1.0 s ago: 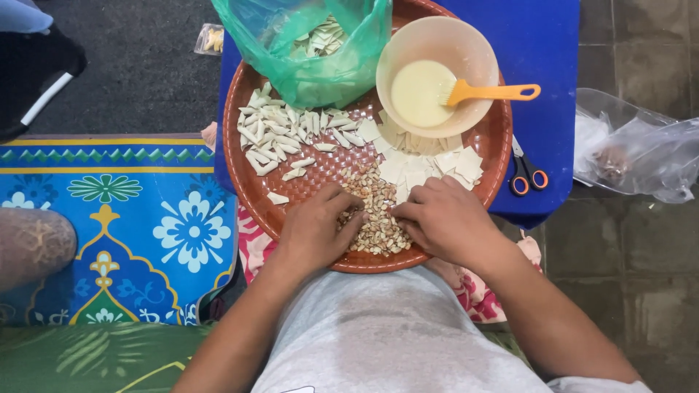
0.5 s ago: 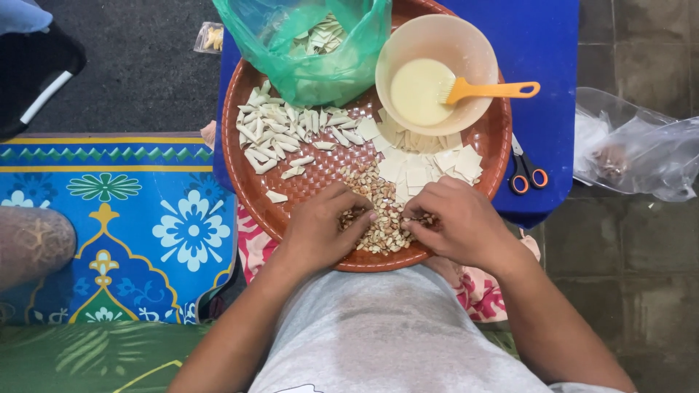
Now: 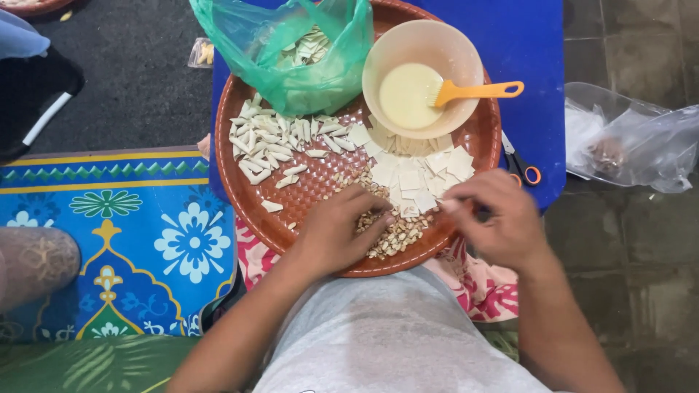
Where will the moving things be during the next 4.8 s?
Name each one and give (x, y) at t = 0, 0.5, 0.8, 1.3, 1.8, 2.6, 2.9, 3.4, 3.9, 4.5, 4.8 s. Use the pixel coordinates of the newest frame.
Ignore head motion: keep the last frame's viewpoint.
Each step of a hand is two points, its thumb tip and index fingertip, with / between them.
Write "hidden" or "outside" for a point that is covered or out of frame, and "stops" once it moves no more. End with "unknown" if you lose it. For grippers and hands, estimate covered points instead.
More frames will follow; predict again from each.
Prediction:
left hand: (384, 223)/(389, 212) (402, 190)/(403, 183) (396, 187)/(399, 184) (373, 163)/(369, 149) (382, 152)/(377, 129) (401, 194)/(401, 173) (394, 192)/(394, 180) (397, 204)/(400, 183) (393, 194)/(397, 187) (396, 195)/(395, 189) (398, 201)/(399, 192)
right hand: (447, 206)/(444, 199) (474, 186)/(476, 180) (467, 185)/(466, 179) (462, 183)/(463, 178) (463, 184)/(463, 177) (415, 192)/(416, 182) (411, 198)/(413, 188) (410, 203)/(411, 190) (406, 197)/(404, 187) (405, 201)/(408, 176) (408, 195)/(410, 181)

